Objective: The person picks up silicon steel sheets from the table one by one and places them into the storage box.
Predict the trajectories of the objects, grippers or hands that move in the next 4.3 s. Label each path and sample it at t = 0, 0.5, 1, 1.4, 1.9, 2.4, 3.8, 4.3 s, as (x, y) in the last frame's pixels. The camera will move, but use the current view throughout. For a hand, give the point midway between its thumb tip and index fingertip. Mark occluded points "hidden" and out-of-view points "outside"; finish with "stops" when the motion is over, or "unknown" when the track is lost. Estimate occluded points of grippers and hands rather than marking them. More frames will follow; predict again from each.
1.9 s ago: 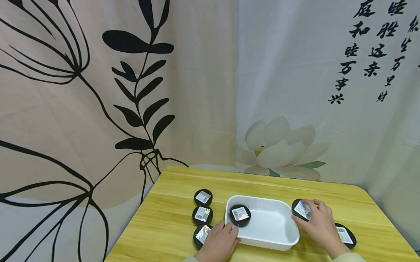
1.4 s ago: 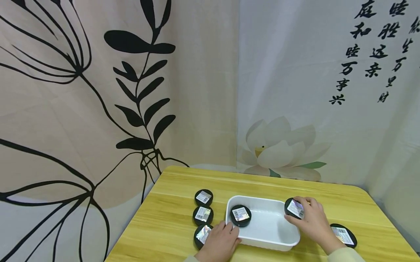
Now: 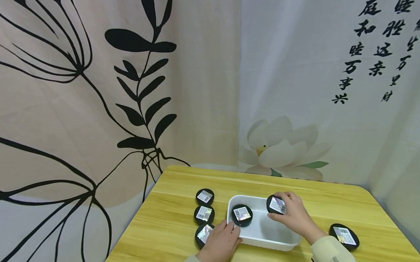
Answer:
black round disc with label: (276, 205) (271, 205) (265, 205) (259, 204) (254, 204) (250, 205) (242, 211) (241, 211)
right hand: (266, 205) (261, 204) (255, 205) (249, 204) (244, 205) (241, 207) (233, 214) (232, 215)

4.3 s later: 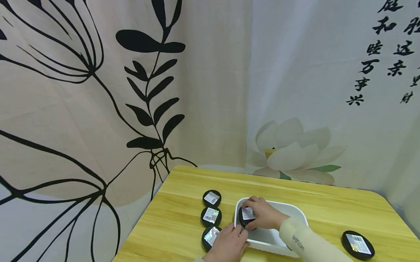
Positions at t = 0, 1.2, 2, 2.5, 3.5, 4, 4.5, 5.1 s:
right hand: (239, 218) (239, 218) (240, 218) (242, 215) (251, 212) (258, 215) (267, 217) (277, 223)

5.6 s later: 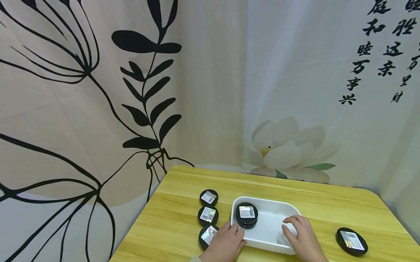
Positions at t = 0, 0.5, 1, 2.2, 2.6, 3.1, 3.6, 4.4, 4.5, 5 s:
right hand: (278, 223) (281, 225) (285, 227) (300, 231) (299, 231) (299, 230) (308, 230) (321, 232) (323, 232) (330, 234)

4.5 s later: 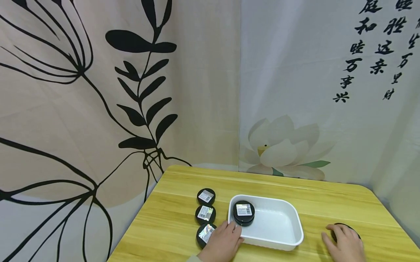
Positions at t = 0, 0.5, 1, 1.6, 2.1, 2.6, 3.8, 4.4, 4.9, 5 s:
right hand: (318, 228) (325, 230) (329, 231) (332, 232) (334, 235) (334, 235) (336, 235) (336, 231) (334, 227) (334, 227)

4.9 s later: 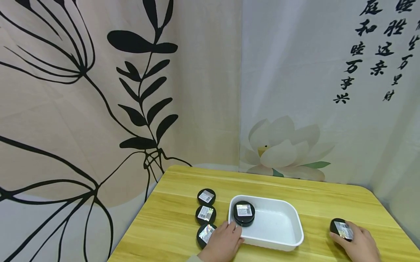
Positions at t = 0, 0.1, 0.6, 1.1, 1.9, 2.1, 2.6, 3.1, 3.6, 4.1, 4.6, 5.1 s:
black round disc with label: (343, 230) (342, 229) (339, 226) (330, 221) (316, 210) (312, 208) (302, 204) (295, 203) (288, 202) (280, 201) (272, 202) (263, 203)
right hand: (334, 228) (334, 227) (330, 223) (322, 216) (307, 206) (304, 205) (294, 201) (287, 200) (279, 200) (272, 199) (264, 200) (255, 203)

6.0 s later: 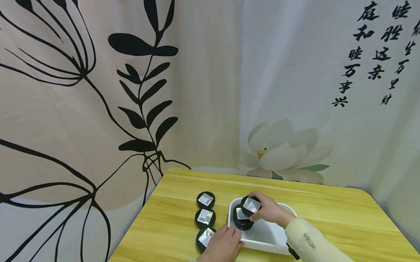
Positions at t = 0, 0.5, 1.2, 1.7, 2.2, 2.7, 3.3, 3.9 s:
black round disc with label: (251, 207) (246, 209) stops
right hand: (245, 208) (240, 210) (238, 211) (236, 212) (239, 211) (247, 211) (256, 213) (262, 221)

